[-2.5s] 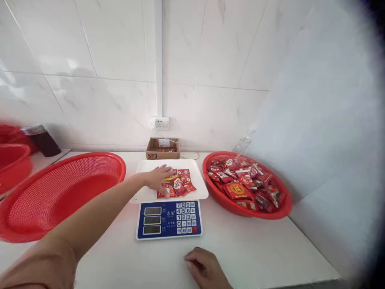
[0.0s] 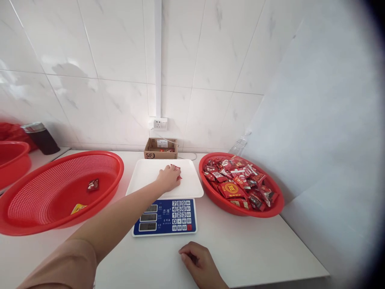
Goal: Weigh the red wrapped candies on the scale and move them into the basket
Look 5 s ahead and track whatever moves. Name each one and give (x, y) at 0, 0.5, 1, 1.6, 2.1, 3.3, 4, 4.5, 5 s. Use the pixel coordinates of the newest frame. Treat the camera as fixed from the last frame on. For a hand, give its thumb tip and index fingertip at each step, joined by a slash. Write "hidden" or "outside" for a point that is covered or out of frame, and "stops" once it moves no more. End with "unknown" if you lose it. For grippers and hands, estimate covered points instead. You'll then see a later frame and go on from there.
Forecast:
bunch of red candy packets: (175, 172) (158, 157) (73, 195) stops
red candy with white label: hidden hidden hidden hidden hidden hidden (187, 172) (190, 175) (175, 179)
left hand: (180, 180)/(180, 175) (158, 164)/(163, 163) (109, 174)/(110, 173) (162, 264)/(159, 271) (162, 261)/(160, 267) (162, 257)/(160, 264) stops
right hand: (182, 253)/(179, 256) (182, 253)/(179, 257) (181, 254)/(177, 259) (240, 193)/(229, 182) (232, 188)/(224, 181) (216, 169)/(218, 162) (184, 175)/(183, 166) (190, 177)/(188, 161) (212, 175)/(208, 165)

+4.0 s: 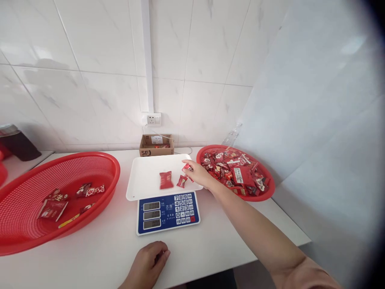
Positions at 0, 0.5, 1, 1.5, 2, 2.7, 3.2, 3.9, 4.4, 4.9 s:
red candy with white label: (188, 167) (191, 170) (176, 175) stops
small red candy: hidden hidden hidden hidden hidden (201, 152) (181, 167) (164, 173) stops
right hand: (184, 170)/(181, 161) (190, 172)/(186, 156) (210, 168)/(206, 158) (215, 178)/(211, 167) (216, 175)/(218, 173) (194, 153)/(196, 154) (181, 174)/(179, 161) (212, 174)/(208, 163) (211, 167)/(208, 157) (208, 162)/(207, 159)

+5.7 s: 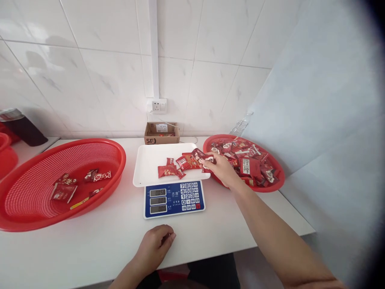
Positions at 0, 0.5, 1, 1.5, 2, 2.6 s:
small red candy: (180, 173) (180, 173) (180, 173) (180, 173) (182, 173) (224, 157)
large red and orange packet: (192, 161) (192, 161) (194, 155) (222, 149) (194, 161) (194, 161)
right hand: (201, 160)/(201, 156) (205, 165)/(201, 156) (200, 160)/(199, 160) (228, 157)/(227, 154) (183, 171)/(183, 168) (223, 157)/(220, 151)

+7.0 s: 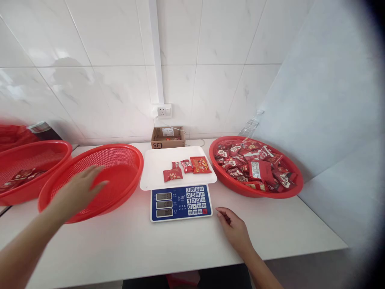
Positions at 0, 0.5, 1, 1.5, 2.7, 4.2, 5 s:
red pouch with gold print: (173, 174) (174, 171) (104, 173) stops
red candy with white label: (187, 166) (187, 166) (187, 166) (189, 167) (118, 175) stops
large red and orange packet: (200, 165) (200, 165) (200, 165) (200, 165) (202, 163) (108, 186) (108, 186)
small red candy: (175, 165) (175, 165) (175, 165) (181, 163) (112, 165) stops
left hand: (104, 179)/(103, 167) (174, 176)/(174, 172) (163, 168)/(162, 161) (187, 168)/(192, 165) (207, 175)/(209, 169) (139, 211)/(134, 201) (138, 202)/(142, 201)
right hand: (218, 213)/(215, 210) (219, 213)/(216, 211) (218, 213)/(215, 211) (219, 213)/(216, 211) (219, 213)/(215, 211) (240, 172)/(225, 162) (225, 152)/(222, 144)

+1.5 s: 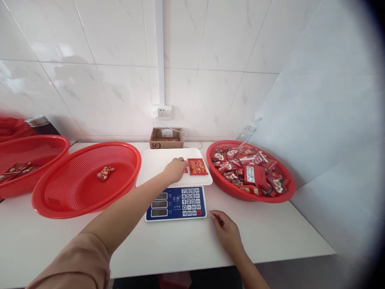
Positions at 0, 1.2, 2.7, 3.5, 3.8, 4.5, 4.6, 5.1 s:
red candy with white label: (185, 169) (115, 172) stops
large red and orange packet: (197, 166) (199, 166) (104, 183) stops
small red candy: (178, 164) (109, 162) stops
dark red and white candy: hidden hidden hidden (225, 154) (199, 160) (184, 164) stops
left hand: (184, 170)/(189, 167) (203, 177)/(205, 171) (133, 209)/(129, 200) (134, 201)/(137, 200) (134, 201)/(137, 202) (137, 202)/(139, 201) stops
right hand: (213, 215)/(210, 213) (213, 215)/(209, 213) (235, 176)/(221, 165) (222, 156)/(219, 147) (195, 163)/(192, 154) (226, 173)/(217, 162) (229, 174)/(220, 164) (229, 163)/(225, 158)

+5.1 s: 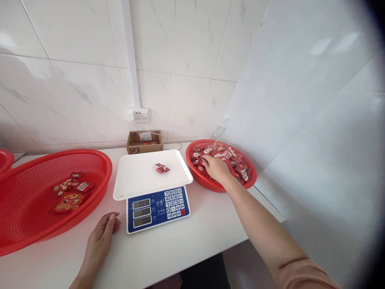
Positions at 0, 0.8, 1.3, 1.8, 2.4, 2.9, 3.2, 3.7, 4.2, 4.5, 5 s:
large red packet with white label: (229, 166) (187, 164) (143, 176) stops
red packet with white logo: hidden hidden hidden (224, 165) (186, 173) (169, 178) stops
right hand: (205, 162)/(202, 157) (188, 162)/(186, 154) (189, 161)/(186, 154) (220, 166)/(222, 163) (191, 175)/(184, 171) (206, 189)/(204, 186) (201, 205)/(199, 206) (197, 208)/(195, 208) (197, 208)/(195, 208) (197, 209)/(194, 208) (182, 184)/(178, 181)

